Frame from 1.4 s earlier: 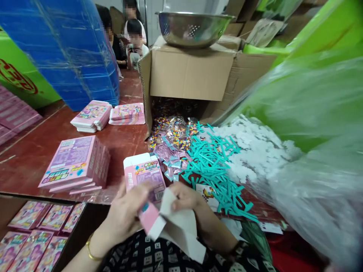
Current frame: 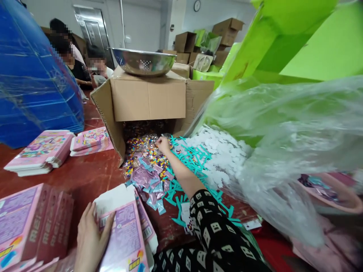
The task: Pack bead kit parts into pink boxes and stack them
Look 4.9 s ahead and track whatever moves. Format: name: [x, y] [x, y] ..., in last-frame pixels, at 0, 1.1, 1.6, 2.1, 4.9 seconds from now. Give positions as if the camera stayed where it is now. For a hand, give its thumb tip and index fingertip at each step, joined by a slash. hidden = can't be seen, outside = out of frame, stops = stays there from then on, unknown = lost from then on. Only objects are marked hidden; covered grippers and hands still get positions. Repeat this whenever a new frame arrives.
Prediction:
pattern card with bead packets: [157, 144] [193, 205] [212, 141] [212, 160] [149, 215]
left hand: [113, 214]/[95, 201] [116, 229]/[115, 214] unknown
right hand: [154, 144]/[155, 144] [193, 199]/[197, 202] [209, 136]/[213, 137] [218, 164]/[216, 159] unknown

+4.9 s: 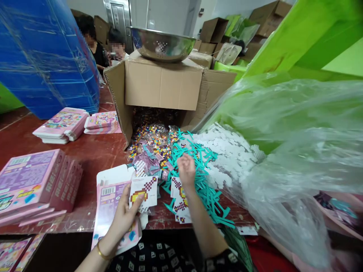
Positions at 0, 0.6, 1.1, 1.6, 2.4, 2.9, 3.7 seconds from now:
pink bead kit box: [113, 212] [113, 212] [113, 212] [113, 212] [115, 215] [110, 206] [113, 192]
pattern card with bead packets: [143, 192] [135, 184] [134, 183] [129, 184] [130, 185] [155, 177] [100, 203]
teal plastic tool: hidden [192, 151] [192, 147] [131, 174] [141, 172] [165, 171] [117, 203]
left hand: [144, 192]/[138, 180] [135, 183]/[132, 176] [133, 183]/[130, 175] [130, 190]/[123, 176] [112, 196]/[101, 186] [95, 224]/[94, 206] [78, 213]/[101, 203]

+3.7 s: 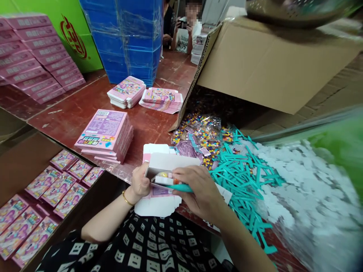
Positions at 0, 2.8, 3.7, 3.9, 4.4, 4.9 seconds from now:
pink bead kit box: [169, 172] hidden hidden hidden hidden [167, 188]
pattern card with bead packets: [163, 179] hidden hidden hidden hidden [163, 189]
teal plastic tool: [179, 187] hidden hidden hidden hidden [161, 193]

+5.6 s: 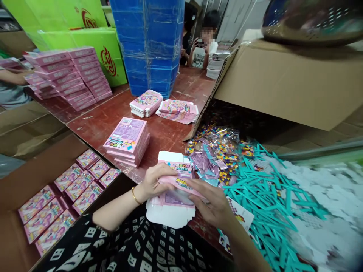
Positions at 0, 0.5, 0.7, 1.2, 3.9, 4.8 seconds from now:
pink bead kit box: [180, 187] [180, 181] [178, 180] [178, 186] [122, 131] [122, 131]
pattern card with bead packets: hidden hidden hidden hidden [252, 200] [239, 171]
left hand: [175, 192]/[178, 177] [171, 188]/[173, 179] [176, 195]/[165, 168] [177, 203]/[170, 181] [217, 151]/[215, 146] [248, 176]/[233, 167]
right hand: [190, 196]/[183, 181] [192, 194]/[184, 181] [190, 193]/[186, 183] [187, 202]/[185, 192] [260, 201]/[259, 209] [248, 165]/[265, 158]

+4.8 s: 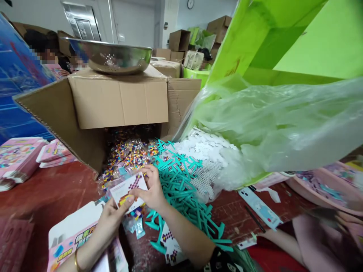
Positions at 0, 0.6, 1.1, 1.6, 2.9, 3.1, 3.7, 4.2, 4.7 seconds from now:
pink bead kit box: [85, 253] [85, 253] [85, 253] [85, 253] outside outside outside outside outside
pattern card with bead packets: [129, 192] [122, 209] [110, 223] [98, 230] outside outside outside outside hidden
white plastic pegboard: hidden [171, 153] [115, 218] [103, 225] hidden hidden hidden hidden hidden
teal plastic tool: hidden hidden [169, 161] [110, 210] outside outside outside hidden hidden
left hand: [132, 196]/[129, 188] [120, 212]/[122, 205] [116, 224]/[117, 210] [98, 227]/[105, 220] outside outside outside outside outside
right hand: [135, 180]/[145, 163] [173, 162]/[165, 156] [164, 160]/[166, 157] unknown

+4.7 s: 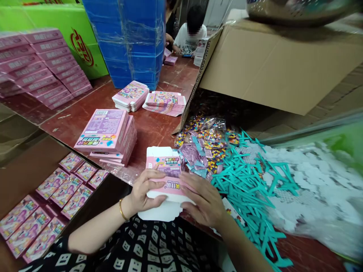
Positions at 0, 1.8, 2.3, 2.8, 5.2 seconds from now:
pink bead kit box: [172, 189] hidden [90, 126] [93, 119] [175, 184]
right hand: [181, 206]/[177, 187] [187, 190]/[184, 188] [163, 168]/[160, 167] [102, 126]/[117, 115] [190, 188]/[179, 178]

